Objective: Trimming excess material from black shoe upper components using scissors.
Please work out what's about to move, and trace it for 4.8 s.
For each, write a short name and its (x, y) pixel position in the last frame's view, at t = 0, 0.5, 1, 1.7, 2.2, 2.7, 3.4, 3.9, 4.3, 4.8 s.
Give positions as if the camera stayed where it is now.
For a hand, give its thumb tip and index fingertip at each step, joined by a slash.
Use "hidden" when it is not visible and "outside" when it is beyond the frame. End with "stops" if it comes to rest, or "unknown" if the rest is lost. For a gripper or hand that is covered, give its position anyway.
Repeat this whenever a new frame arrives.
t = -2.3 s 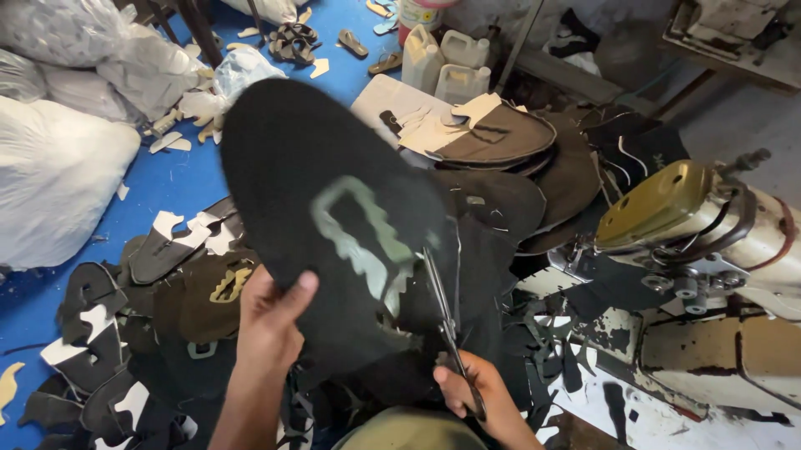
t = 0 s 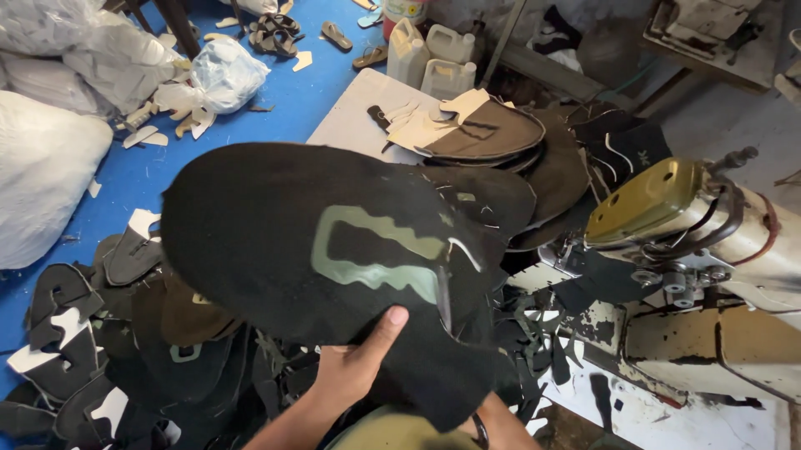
black shoe upper with green trim: (340, 260) (379, 257) (358, 250) (358, 244) (361, 249) (399, 259) (403, 259) (374, 266) (362, 261) (386, 262)
metal scissors: hidden hidden (453, 335) (448, 342) (449, 343) (450, 344) (448, 318) (443, 357) (437, 357) (435, 366)
left hand: (399, 316)/(401, 301) (411, 333)/(414, 314) (386, 313)/(388, 297) (383, 307)/(380, 287) (381, 317)/(381, 299) (373, 346)/(335, 281) (387, 318)/(305, 273) (375, 305)/(364, 279) (365, 301)/(359, 275) (360, 301)/(354, 271)

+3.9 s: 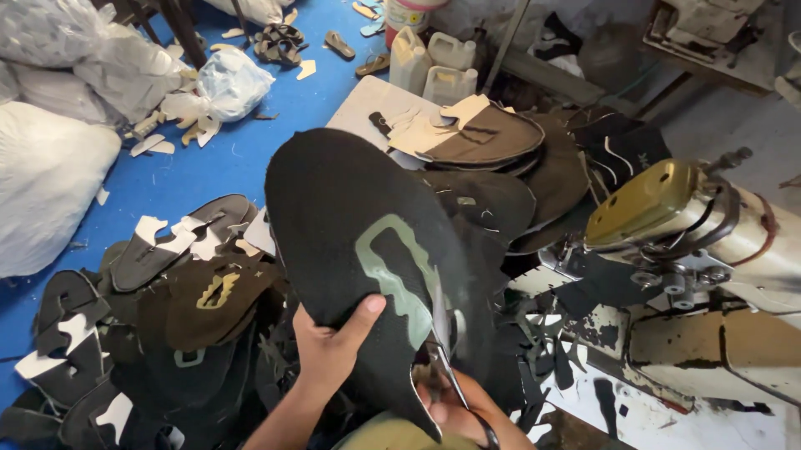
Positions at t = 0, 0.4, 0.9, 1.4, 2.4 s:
black shoe upper with green trim: (373, 265) (361, 260) (385, 261) (404, 269) (410, 284)
left hand: (374, 303)/(363, 278) (364, 299)/(358, 273) (359, 299)/(354, 270) (375, 304)/(371, 271) (379, 311)/(380, 272)
right hand: (432, 410)/(419, 385) (435, 422)/(412, 376) (430, 424)/(441, 424) (432, 424)/(432, 407) (430, 412)/(439, 408)

